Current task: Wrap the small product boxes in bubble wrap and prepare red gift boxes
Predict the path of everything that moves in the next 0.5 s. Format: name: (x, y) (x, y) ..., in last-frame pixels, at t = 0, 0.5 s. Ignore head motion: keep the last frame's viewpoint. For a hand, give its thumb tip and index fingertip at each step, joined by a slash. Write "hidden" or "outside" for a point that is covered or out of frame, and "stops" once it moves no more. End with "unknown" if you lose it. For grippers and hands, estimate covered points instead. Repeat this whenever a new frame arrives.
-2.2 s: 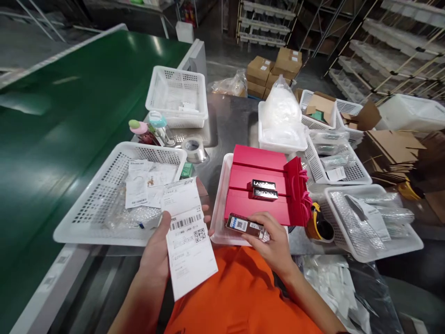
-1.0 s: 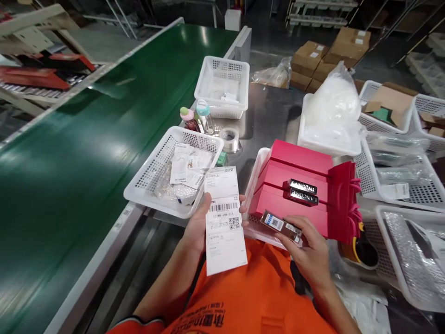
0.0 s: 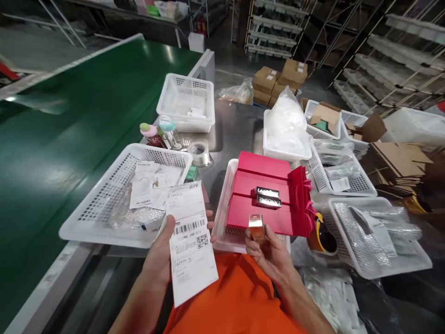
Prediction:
small black Lancome box: (256, 227) (257, 237)
right hand: (266, 222)/(251, 228) (265, 232)/(253, 234)

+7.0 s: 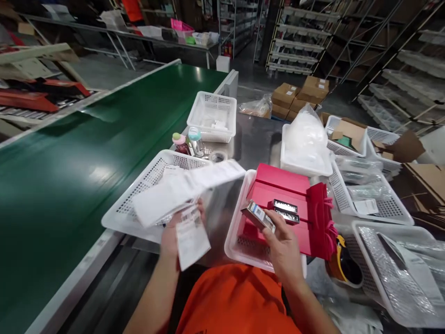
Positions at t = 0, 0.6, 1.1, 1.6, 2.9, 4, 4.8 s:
white shipping label strip: (188, 206) (187, 232) (190, 234) (191, 234) (193, 238) stops
small black Lancome box: (259, 216) (270, 225) (270, 228) (274, 226) (292, 245) (285, 247) (283, 243)
left hand: (185, 212)/(190, 199) (179, 216)/(195, 201) (182, 218)/(197, 204) (184, 219)/(199, 204) (186, 221)/(199, 207) stops
right hand: (261, 226)/(261, 213) (274, 227)/(259, 228) (273, 229)/(258, 231) (283, 230)/(265, 236) (303, 246)/(280, 258) (300, 249)/(276, 263) (293, 251)/(267, 247)

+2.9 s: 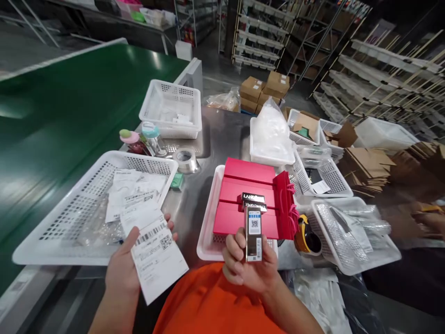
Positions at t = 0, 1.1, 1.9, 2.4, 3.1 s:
small black Lancome box: (254, 234) (247, 238) (245, 233) (240, 237) (243, 237)
left hand: (142, 230)/(158, 212) (144, 229)/(160, 210) (146, 231)/(162, 212) (149, 231)/(162, 215) (152, 229)/(167, 214)
right hand: (263, 233)/(243, 249) (259, 237)/(240, 255) (254, 240)/(231, 241) (248, 230)/(229, 235) (251, 226)/(236, 241)

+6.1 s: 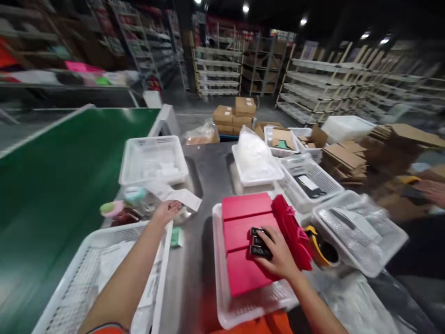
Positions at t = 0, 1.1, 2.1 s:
small black Lancome box: (261, 251) (308, 289) (296, 272)
pair of small black Lancome boxes: (260, 238) (312, 279) (296, 262)
stack of red gift boxes and bags: (259, 239) (263, 240) (251, 227)
white plastic basket: (254, 288) (292, 300) (273, 281)
right hand: (257, 255)/(256, 232) (308, 288)/(307, 273) (296, 276)/(292, 254)

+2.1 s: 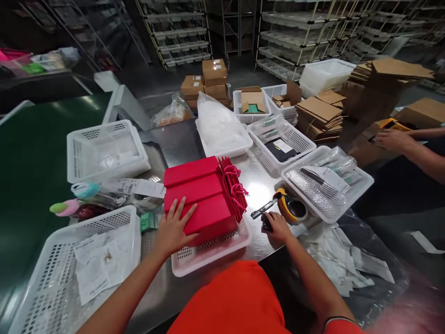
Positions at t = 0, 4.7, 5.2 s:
stack of red gift boxes and bags: (203, 197) (202, 185) (202, 185)
white plastic basket: (210, 241) (209, 219) (209, 219)

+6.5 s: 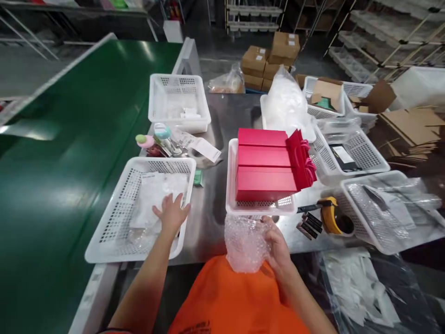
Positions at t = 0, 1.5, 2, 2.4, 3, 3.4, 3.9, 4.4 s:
small black Lancome box: (305, 232) (305, 232) (301, 233) (267, 241) (275, 244) (278, 244) (284, 244) (281, 227)
clear bubble wrap sheet: (246, 243) (259, 244) (236, 238) (258, 238) (270, 239) (268, 238) (293, 246) (284, 227)
clear bubble wrap sheet: (159, 199) (163, 208) stops
left hand: (184, 204)/(178, 197) (241, 237)/(239, 242) (245, 237)/(247, 235) (263, 236)/(266, 237) (272, 242)/(274, 232) (285, 247)/(287, 235) (283, 239)/(281, 233) (284, 240)/(285, 222)
right hand: (265, 239)/(266, 224) (281, 235)/(283, 231) (310, 239)/(309, 237) (278, 251)/(281, 249) (281, 241)/(283, 247) (282, 240)/(280, 250) (301, 262)/(297, 254) (287, 238)/(284, 240)

